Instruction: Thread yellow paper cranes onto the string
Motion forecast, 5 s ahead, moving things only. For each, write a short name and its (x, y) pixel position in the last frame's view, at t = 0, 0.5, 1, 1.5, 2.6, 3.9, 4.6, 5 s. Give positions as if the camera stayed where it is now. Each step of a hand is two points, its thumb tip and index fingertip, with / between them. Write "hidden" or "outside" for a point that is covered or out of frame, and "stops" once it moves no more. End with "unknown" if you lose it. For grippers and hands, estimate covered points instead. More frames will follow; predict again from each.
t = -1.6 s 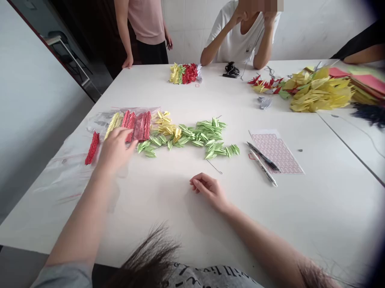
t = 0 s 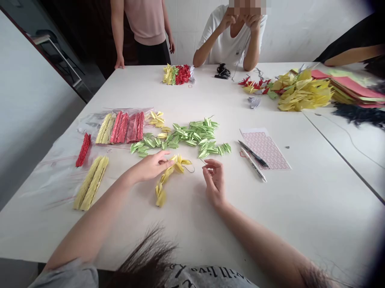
left hand: (175, 160)/(173, 153) (153, 195)/(147, 197) (133, 168)/(134, 176) (144, 166)/(141, 167) (132, 161)/(128, 163) (146, 170)/(141, 169) (144, 168)/(145, 167) (145, 169)/(146, 169)
right hand: (206, 169)/(205, 162) (190, 167)/(186, 161) (208, 166)/(206, 170) (198, 184)/(203, 186) (234, 161)/(237, 166) (183, 176)/(180, 170) (161, 169)/(155, 161) (157, 171)/(157, 169)

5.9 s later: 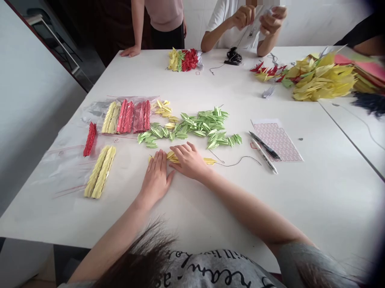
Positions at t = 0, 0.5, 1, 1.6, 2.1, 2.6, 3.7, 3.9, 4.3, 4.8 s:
string of yellow paper cranes: (176, 158) (181, 157) (182, 157) (181, 158) (181, 157) (174, 158) (178, 159) (183, 156) (181, 154) (166, 148)
left hand: (173, 170)/(167, 152) (178, 171)/(175, 151) (178, 170)/(175, 151) (159, 166)/(162, 149) (151, 167)/(156, 158) (141, 153)/(140, 153) (177, 127)/(172, 135) (170, 123)/(166, 132) (160, 123)/(157, 128) (122, 110)/(122, 118)
right hand: (169, 163)/(169, 149) (197, 175)/(195, 162) (184, 185)/(184, 161) (203, 167)/(200, 155) (229, 159)/(230, 162) (229, 132)/(231, 134) (175, 157)/(173, 155) (176, 154)/(179, 153) (181, 149)/(176, 157) (176, 160)/(174, 165)

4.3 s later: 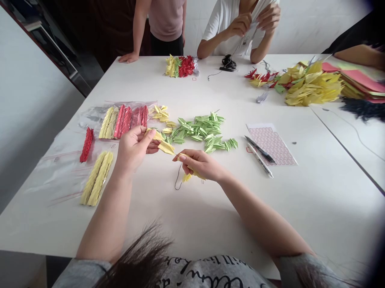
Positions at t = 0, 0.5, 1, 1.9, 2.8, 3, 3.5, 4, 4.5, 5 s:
string of yellow paper cranes: (179, 160) (163, 154) (158, 154) (191, 163) (188, 167) (188, 167) (191, 164) stops
left hand: (157, 130)/(154, 135) (120, 118)/(120, 125) (116, 117)/(120, 121) (179, 140)/(180, 145) (183, 151)/(182, 153) (183, 150)/(182, 152) (180, 149)/(182, 149) (190, 160)/(187, 163) (188, 158)/(189, 161) (186, 158)/(190, 160)
right hand: (178, 155)/(174, 163) (173, 166)/(172, 170) (172, 161)/(173, 161) (193, 139)/(198, 147) (182, 156)/(184, 147) (185, 156)/(186, 157) (192, 152)/(190, 149) (188, 155)/(190, 150) (188, 155)/(190, 154) (189, 155)/(189, 154)

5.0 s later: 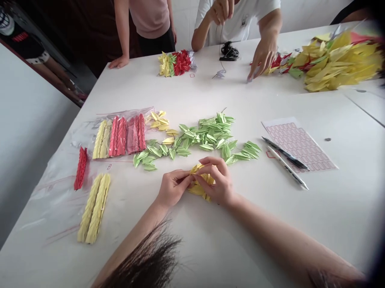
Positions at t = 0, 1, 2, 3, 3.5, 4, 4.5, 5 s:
left hand: (195, 175)/(199, 176) (197, 177)/(198, 182) (188, 170)/(191, 180) (191, 170)/(182, 181) (196, 176)/(184, 184) (200, 181)/(188, 187) (196, 176)/(193, 173) (188, 167)/(187, 165)
right hand: (197, 172)/(197, 173) (198, 173)/(194, 175) (199, 175)/(192, 180) (197, 172)/(194, 169) (195, 174)/(196, 176) (195, 177)/(196, 177) (202, 170)/(195, 174) (190, 180)/(192, 168)

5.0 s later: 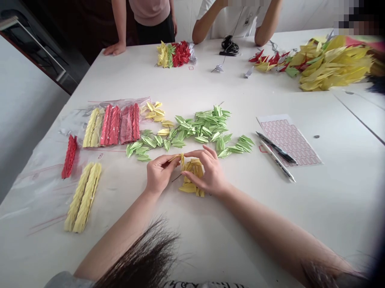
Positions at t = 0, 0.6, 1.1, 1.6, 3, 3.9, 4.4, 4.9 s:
left hand: (181, 158)/(181, 156) (182, 158)/(182, 162) (181, 161)/(180, 163) (178, 156)/(178, 162) (185, 162)/(180, 166) (183, 163)/(183, 161) (187, 164)/(186, 167) (181, 160)/(180, 161)
right hand: (183, 170)/(186, 158) (189, 162)/(188, 166) (189, 163)/(189, 168) (193, 157)/(192, 162) (187, 162)/(187, 164) (188, 163)/(189, 165) (189, 161)/(188, 165) (182, 169)/(179, 169)

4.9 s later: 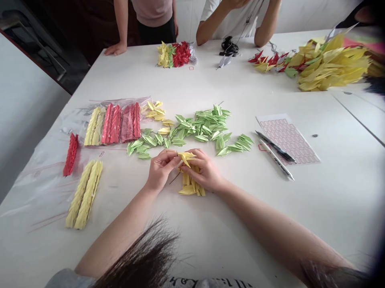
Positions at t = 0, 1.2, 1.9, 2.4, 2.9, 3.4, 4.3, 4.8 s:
string of yellow paper cranes: (191, 177) (191, 177) (192, 179) (193, 180) (194, 181) (192, 181) (199, 180) (200, 181)
left hand: (181, 157)/(181, 159) (183, 157)/(175, 159) (183, 158)/(180, 165) (190, 164)/(181, 172) (186, 161)/(182, 169) (175, 152)/(174, 162) (168, 146)/(169, 153) (162, 146)/(164, 150)
right hand: (182, 167)/(180, 167) (189, 160)/(188, 158) (189, 162)/(188, 165) (188, 160)/(189, 164) (187, 162)/(190, 167) (180, 171)/(183, 171) (190, 158)/(186, 157) (188, 164)/(187, 163)

